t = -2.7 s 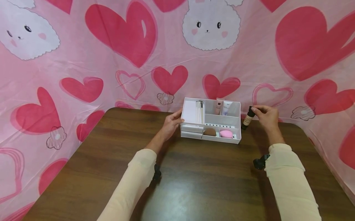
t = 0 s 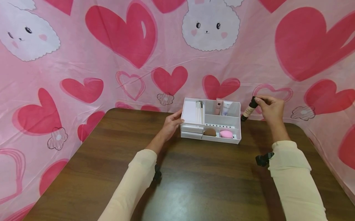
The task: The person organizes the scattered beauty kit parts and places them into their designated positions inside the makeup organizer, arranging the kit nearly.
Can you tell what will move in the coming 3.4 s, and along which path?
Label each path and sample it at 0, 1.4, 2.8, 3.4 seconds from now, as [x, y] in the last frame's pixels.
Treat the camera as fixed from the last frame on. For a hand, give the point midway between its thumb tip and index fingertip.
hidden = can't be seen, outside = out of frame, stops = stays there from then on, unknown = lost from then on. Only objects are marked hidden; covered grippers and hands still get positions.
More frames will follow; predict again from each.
beige concealer tube with black caps: [249, 109] [244, 100] [236, 112] [236, 112]
right hand: [258, 97] [252, 86] [240, 103] [239, 103]

